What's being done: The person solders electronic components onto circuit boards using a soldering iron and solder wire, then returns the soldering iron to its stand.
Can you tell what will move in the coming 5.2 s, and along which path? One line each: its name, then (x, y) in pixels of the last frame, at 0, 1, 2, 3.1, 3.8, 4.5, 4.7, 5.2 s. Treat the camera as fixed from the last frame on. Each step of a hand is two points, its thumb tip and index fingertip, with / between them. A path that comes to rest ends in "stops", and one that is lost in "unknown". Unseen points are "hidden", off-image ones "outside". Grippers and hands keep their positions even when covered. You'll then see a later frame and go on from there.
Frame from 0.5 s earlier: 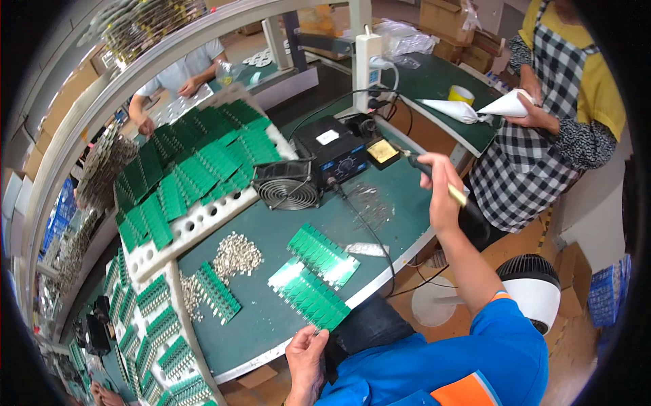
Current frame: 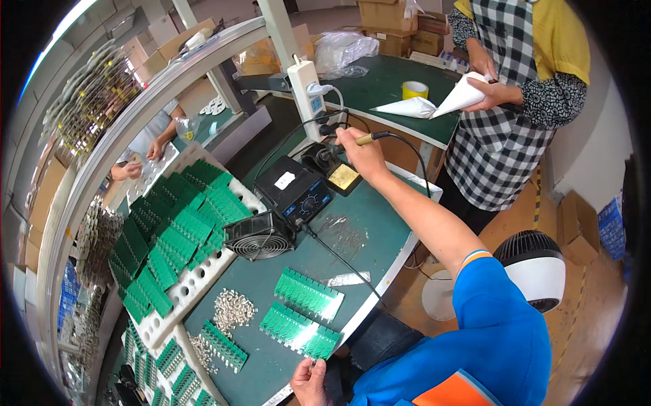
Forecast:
soldering iron: (358, 141) (342, 149) stops
green circuit board panel: (299, 330) (302, 308) (297, 307) (255, 313) (167, 192) hidden hidden hidden
green circuit board panel: (309, 294) (309, 294) (313, 286) (273, 287) (169, 182) hidden hidden hidden
piece of solder wire: (312, 362) (312, 343) (316, 337) (296, 360) hidden hidden (312, 389) outside
yellow tape roll: (415, 91) (415, 91) (415, 91) (415, 91) (415, 91) (415, 91) (415, 91) (424, 116)
left hand: (321, 361)/(319, 354) (317, 338)/(316, 333) (321, 333)/(321, 325) (301, 361)/(301, 351) (281, 403)/(288, 395) (288, 392)/(302, 385) (323, 401)/(341, 400) outside
right hand: (338, 132)/(338, 145) (327, 158)/(332, 149) (326, 283)/(321, 266) (250, 300)/(243, 283) (163, 180)/(165, 169) (291, 395)/(292, 389) (286, 380)/(291, 372) (412, 171)/(428, 148)

